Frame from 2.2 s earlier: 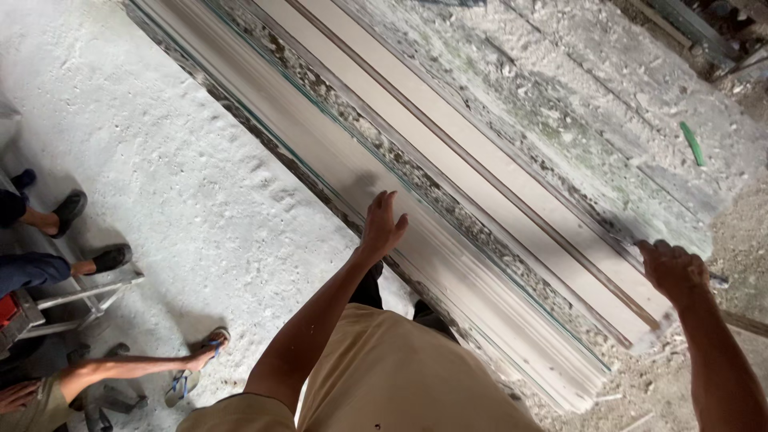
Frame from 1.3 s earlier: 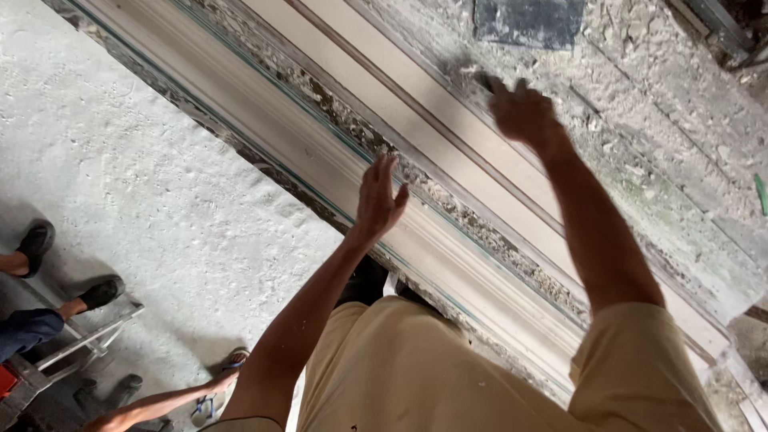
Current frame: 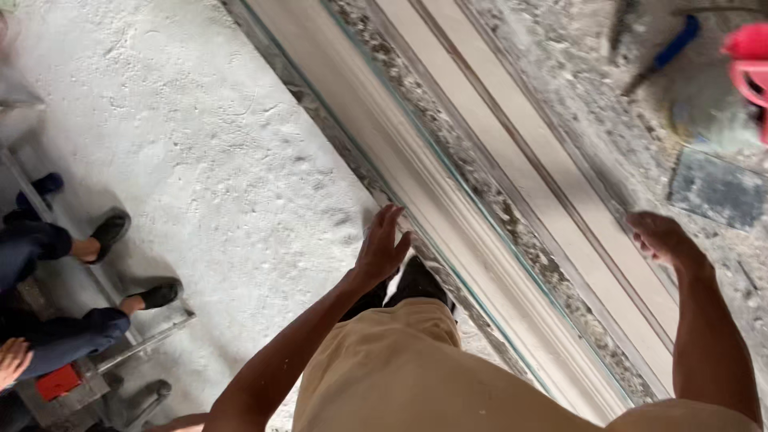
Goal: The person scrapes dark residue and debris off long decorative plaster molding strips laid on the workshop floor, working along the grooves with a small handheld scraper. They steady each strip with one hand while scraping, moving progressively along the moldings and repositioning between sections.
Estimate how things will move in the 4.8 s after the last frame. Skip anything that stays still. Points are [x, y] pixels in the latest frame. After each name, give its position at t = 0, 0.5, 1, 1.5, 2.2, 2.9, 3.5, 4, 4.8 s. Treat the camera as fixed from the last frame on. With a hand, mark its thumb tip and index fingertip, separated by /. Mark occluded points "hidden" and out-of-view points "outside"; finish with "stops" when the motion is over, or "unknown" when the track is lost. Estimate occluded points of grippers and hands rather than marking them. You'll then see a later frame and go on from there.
small metal scraper with dark handle: [636, 226] outside outside outside outside outside [231, 66] [212, 44] [237, 64]
left hand: [408, 234]/[400, 208] [327, 109]/[315, 84] outside outside outside outside [186, 3]/outside outside outside
right hand: [619, 213]/[618, 224] outside outside outside outside outside [223, 68]/[228, 82] [205, 53]/[214, 69] [231, 57]/[233, 81]

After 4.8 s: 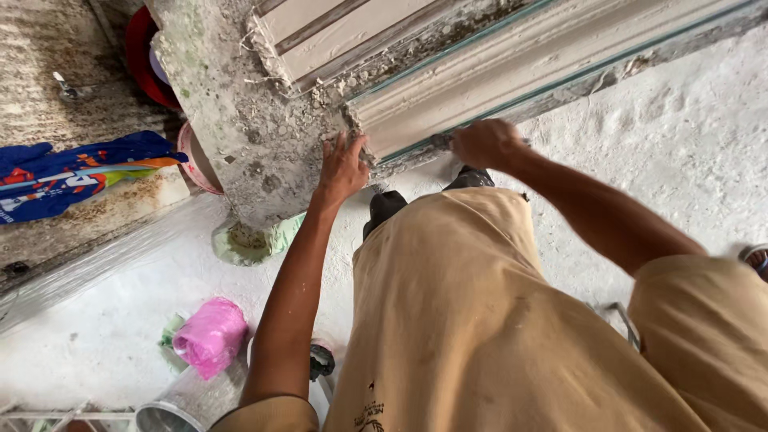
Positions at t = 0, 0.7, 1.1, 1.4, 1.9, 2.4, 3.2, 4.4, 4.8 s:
small metal scraper with dark handle: [456, 143] [381, 162] [499, 129] [436, 151] [447, 144] [426, 154] [425, 158] [527, 119] [634, 86]
left hand: [361, 164]/[362, 136] [366, 157]/[367, 132] [379, 190]/[361, 162] [376, 188]/[362, 158] [372, 186]/[361, 155] [366, 188]/[360, 156] [359, 170]/[354, 153] [421, 141]/[409, 100] [438, 157]/[417, 112]
right hand: [450, 146]/[469, 154] [383, 175]/[383, 161] [498, 142]/[480, 133] [450, 167]/[430, 152] [458, 155]/[439, 141] [428, 166]/[413, 153] [423, 172]/[424, 168] [523, 115]/[531, 110] [643, 75]/[649, 68]

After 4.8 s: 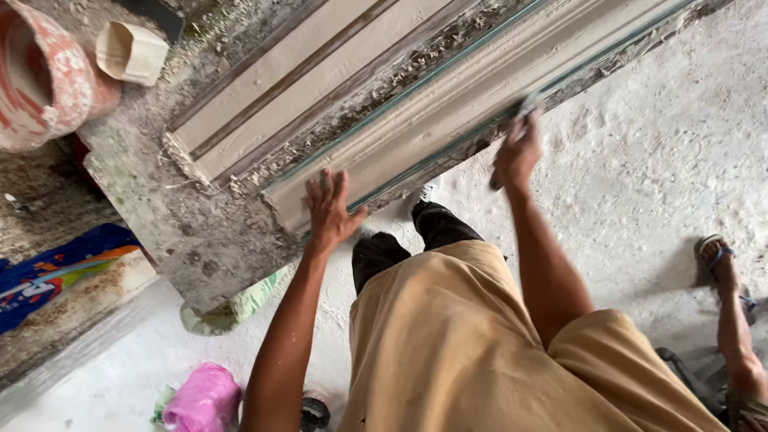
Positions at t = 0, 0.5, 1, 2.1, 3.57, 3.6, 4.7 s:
small metal scraper with dark handle: [517, 126] [615, 50] [575, 66] [585, 70] outside outside [592, 35]
left hand: [365, 208]/[339, 172] [365, 178]/[333, 151] [491, 131]/[470, 83] [495, 116]/[465, 74] [488, 99]/[454, 75] [488, 99]/[454, 75] [493, 103]/[460, 74]
right hand: [521, 117]/[527, 109] [604, 40]/[595, 43] [585, 55]/[594, 39] [607, 73]/[579, 57] outside outside [592, 42]/[604, 29]

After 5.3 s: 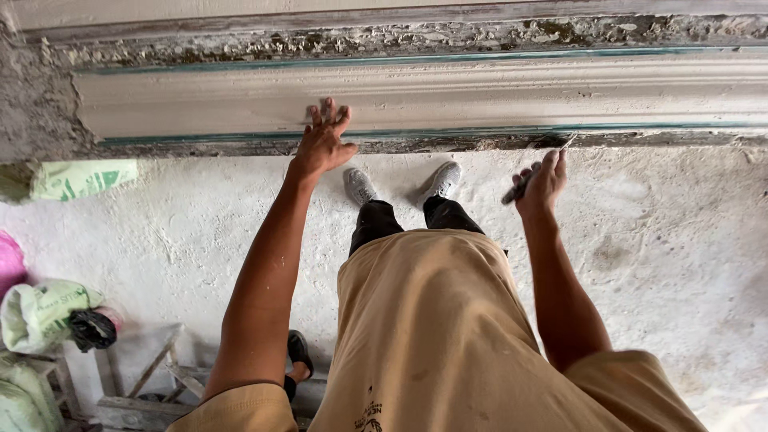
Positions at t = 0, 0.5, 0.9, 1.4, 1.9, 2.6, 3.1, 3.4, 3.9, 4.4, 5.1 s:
small metal scraper with dark handle: [539, 170] [466, 158] [496, 152] [549, 154] [500, 156] [643, 154] [658, 155] [564, 158] [626, 156] [685, 155] [717, 166]
left hand: [354, 147]/[345, 104] [351, 157]/[344, 112] [347, 156]/[342, 110] [349, 141]/[338, 108] [452, 158]/[456, 107] [456, 159]/[461, 111] [447, 152]/[451, 114] [533, 131]/[553, 84] [526, 151]/[535, 99] [551, 136]/[540, 101] [535, 143]/[533, 108]
right hand: [556, 146]/[552, 142] [455, 147]/[472, 150] [479, 146]/[490, 145] [560, 134]/[558, 134] [525, 138]/[531, 141] [658, 125]/[635, 130] [669, 128]/[649, 133] [613, 134]/[618, 133] [666, 133]/[668, 138] [715, 135]/[710, 139] [743, 158]/[716, 152]

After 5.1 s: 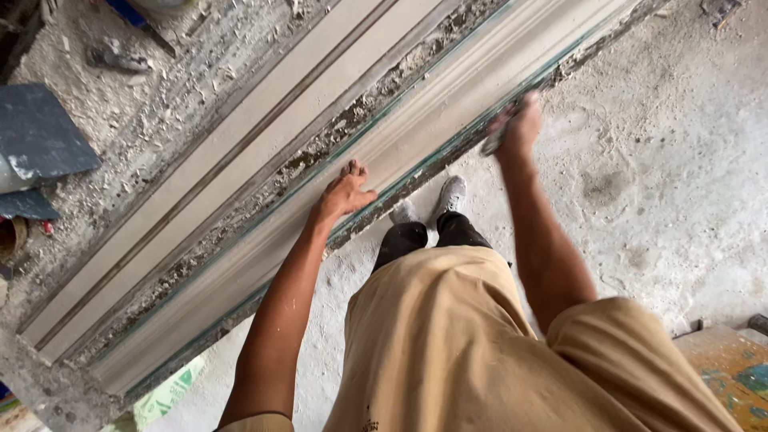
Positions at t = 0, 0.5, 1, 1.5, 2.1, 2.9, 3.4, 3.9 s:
small metal scraper with dark handle: [514, 118] [545, 89] [565, 71] [649, 11] [632, 23] [520, 107] [603, 45] [637, 22]
left hand: [376, 193]/[364, 164] [378, 183]/[365, 167] [465, 117]/[458, 63] [471, 139]/[460, 74] [478, 135]/[468, 72] [471, 136]/[468, 75] [520, 78]/[521, 16] [562, 72]/[561, 1]
right hand: [527, 98]/[503, 109] [536, 60]/[524, 81] [559, 46]/[557, 58] outside outside/[630, 4] [535, 69]/[539, 67] [617, 3]/[627, 5] outside

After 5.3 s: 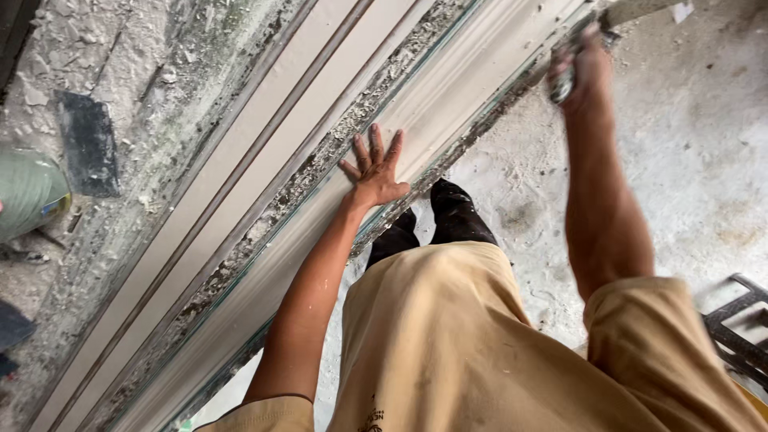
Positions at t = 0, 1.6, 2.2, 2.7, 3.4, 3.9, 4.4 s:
small metal scraper with dark handle: [572, 65] [561, 80] [610, 42] [519, 110] [469, 178] [558, 95] [604, 54]
right hand: [586, 18]/[567, 37] [574, 80]/[564, 99] [575, 74]/[566, 69] [519, 101]/[516, 109] [489, 177]/[475, 169] [558, 101]/[552, 79] [581, 73]/[585, 85]

